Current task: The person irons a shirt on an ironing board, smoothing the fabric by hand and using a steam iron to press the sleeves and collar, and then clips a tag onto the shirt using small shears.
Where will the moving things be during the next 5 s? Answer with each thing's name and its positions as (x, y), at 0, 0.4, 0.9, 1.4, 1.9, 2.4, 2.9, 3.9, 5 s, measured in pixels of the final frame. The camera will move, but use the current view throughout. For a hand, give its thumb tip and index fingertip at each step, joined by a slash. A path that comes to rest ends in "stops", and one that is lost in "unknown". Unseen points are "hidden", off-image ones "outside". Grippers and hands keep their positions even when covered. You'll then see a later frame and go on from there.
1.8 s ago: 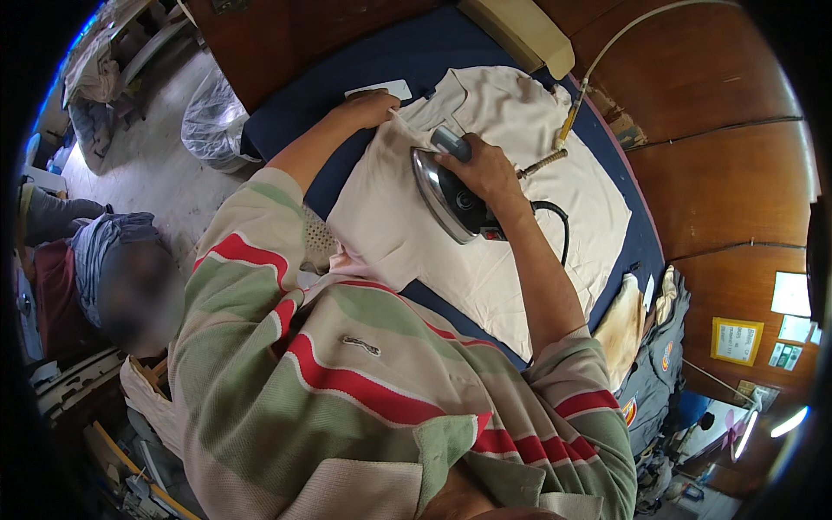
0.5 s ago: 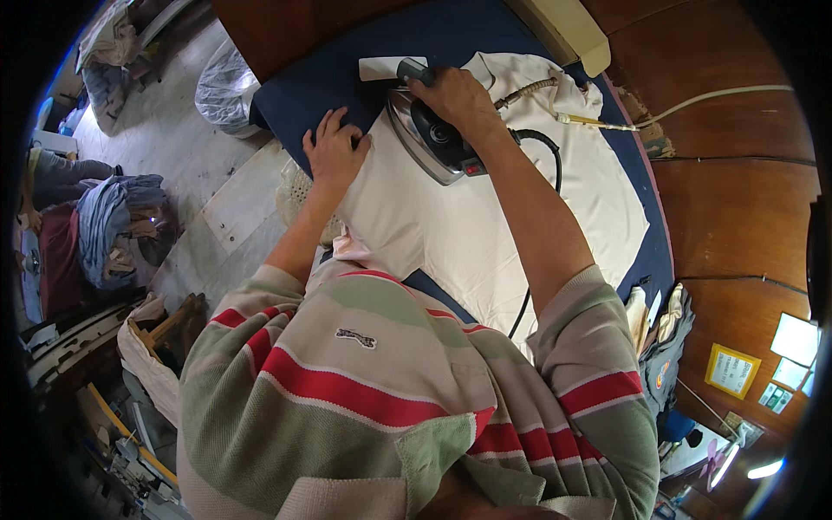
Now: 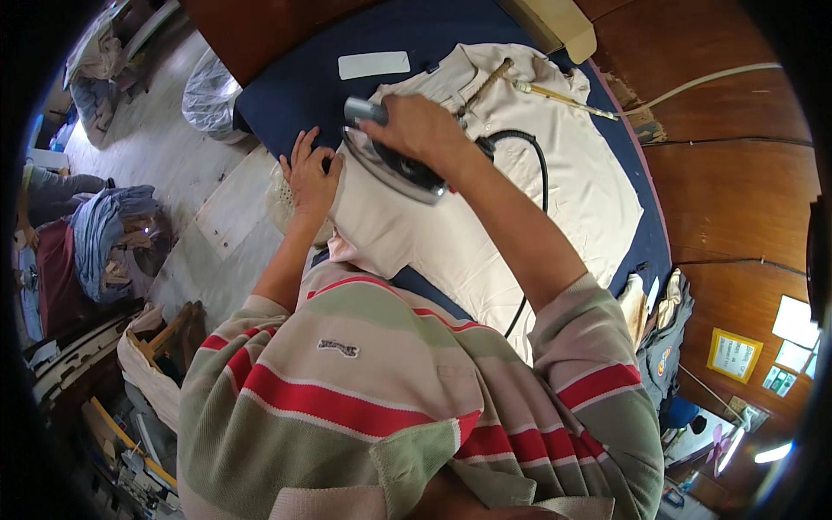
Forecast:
black and steel steam iron: (399, 159) (402, 167) (432, 176) (577, 324) (598, 390) (587, 383) (589, 386) (415, 145) (441, 184)
left hand: (338, 159)/(333, 159) (336, 157)/(331, 158) (344, 151)/(340, 138) (488, 230)/(503, 209) (569, 317)/(580, 298) (582, 309)/(580, 304) (582, 303)/(587, 298) (357, 142)/(350, 141) (367, 127)/(363, 121)
right hand: (366, 124)/(391, 112) (369, 126)/(398, 114) (411, 145)/(437, 129) (595, 302)/(614, 292) (617, 378)/(628, 376) (607, 372)/(615, 371) (609, 370)/(614, 371) (399, 107)/(427, 94) (427, 143)/(456, 145)

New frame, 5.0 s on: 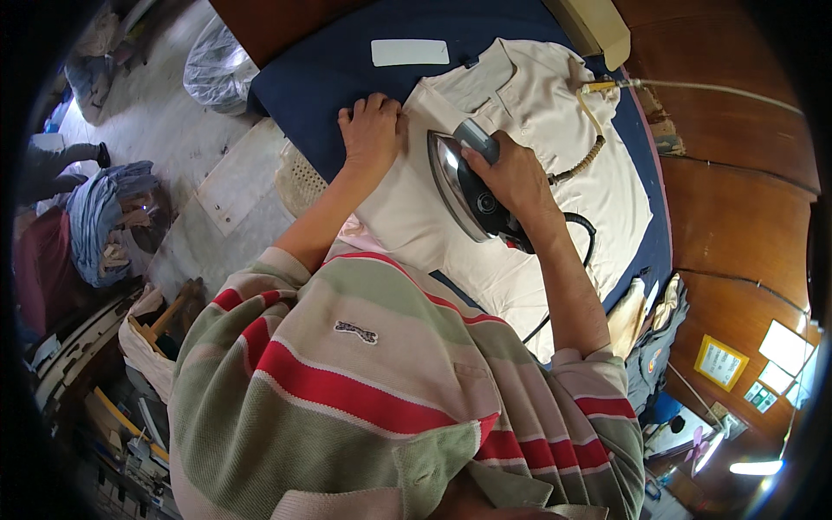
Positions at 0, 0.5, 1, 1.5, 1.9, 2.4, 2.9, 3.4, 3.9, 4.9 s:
black and steel steam iron: (477, 191) (462, 174) (452, 167) (439, 150) (421, 159) (481, 246) (511, 241) (469, 141) (467, 145) (491, 162)
left hand: (397, 119)/(392, 111) (385, 131)/(377, 111) (379, 139)/(364, 119) (372, 142)/(360, 123) (365, 152)/(348, 138) (356, 138)/(338, 127) (395, 96)/(396, 78) (391, 78)/(392, 70) (396, 90)/(398, 81) (412, 81)/(404, 81)
right hand: (467, 149)/(493, 151) (453, 138)/(475, 129) (440, 129)/(461, 117) (424, 118)/(442, 103) (403, 136)/(417, 106) (476, 229)/(489, 207) (510, 212)/(528, 204) (456, 92)/(481, 96) (455, 102)/(480, 101) (486, 118)/(507, 125)

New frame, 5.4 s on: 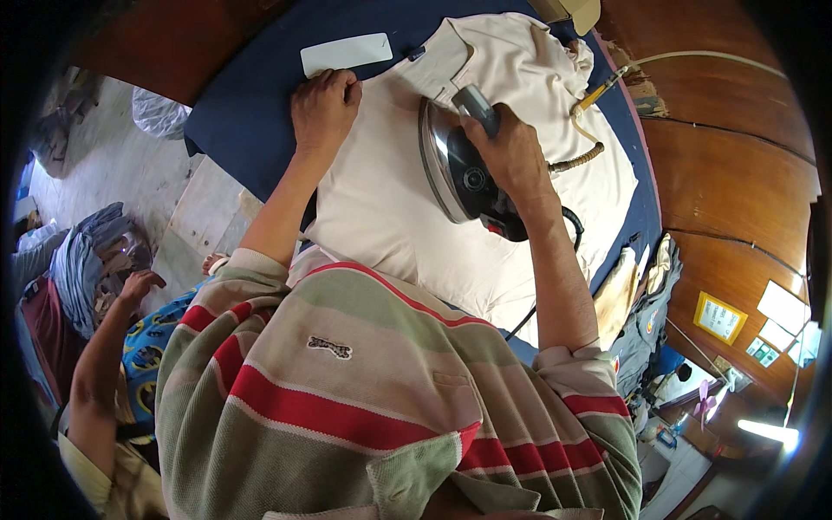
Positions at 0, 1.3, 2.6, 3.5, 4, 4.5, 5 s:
black and steel steam iron: (468, 166) (450, 145) (491, 234) (476, 175) (472, 305) (545, 232) (507, 291)
left hand: (354, 84)/(347, 85) (354, 83)/(348, 85) (331, 170)/(308, 144) (373, 133)/(367, 99) (372, 129)/(372, 93) (463, 284)/(476, 251) (380, 253)/(384, 234)
right hand: (466, 115)/(490, 124) (451, 92)/(474, 100) (487, 204)/(494, 181) (475, 139)/(490, 119) (479, 295)/(482, 267) (551, 210)/(558, 185) (506, 284)/(506, 256)

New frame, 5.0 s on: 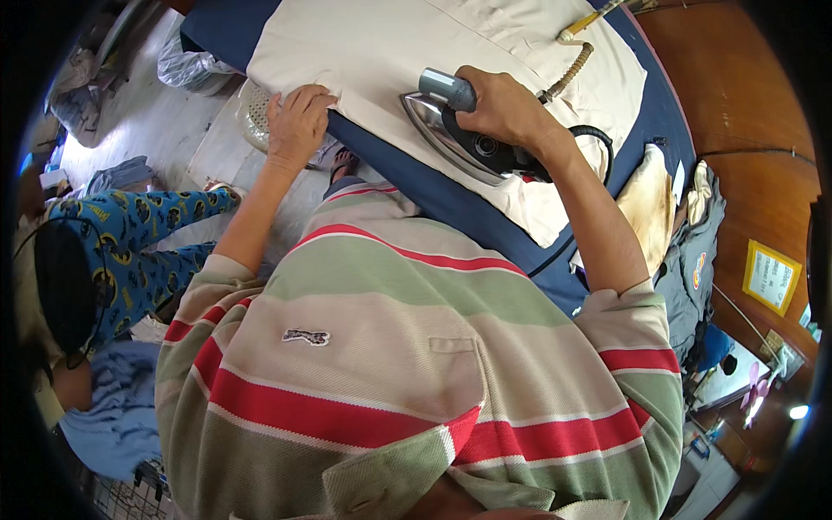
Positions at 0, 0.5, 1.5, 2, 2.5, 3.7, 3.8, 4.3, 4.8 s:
black and steel steam iron: (465, 134) (438, 109) (571, 157) (483, 168) (485, 177) (592, 209) (588, 214) (591, 209) (586, 160)
left hand: (328, 115)/(332, 95) (329, 107)/(334, 82) (507, 278)/(533, 259) (507, 275)/(535, 258) (510, 273)/(530, 264) (382, 125)/(388, 89) (383, 127)/(390, 91) (393, 85)/(404, 61) (404, 17)/outside
right hand: (458, 116)/(457, 91) (424, 79)/(432, 59) (576, 131)/(581, 110) (473, 151)/(475, 129) (477, 167)/(475, 141) (620, 191)/(622, 200) (620, 192)/(623, 200) (615, 190)/(621, 188) (598, 150)/(602, 134)

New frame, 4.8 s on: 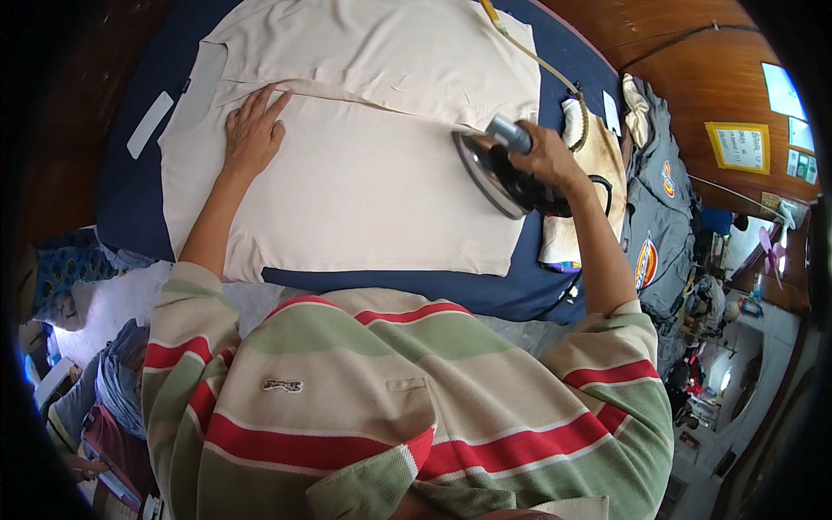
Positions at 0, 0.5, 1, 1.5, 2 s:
black and steel steam iron: (507, 173) (387, 137) (281, 127) (269, 127) (535, 171)
left hand: (274, 123)/(285, 90) (268, 116)/(283, 75) (197, 123)/(194, 99) stops
right hand: (514, 157)/(513, 135) (380, 118)/(383, 93) (243, 104)/(263, 78) (231, 112)/(250, 86) (532, 151)/(535, 124)

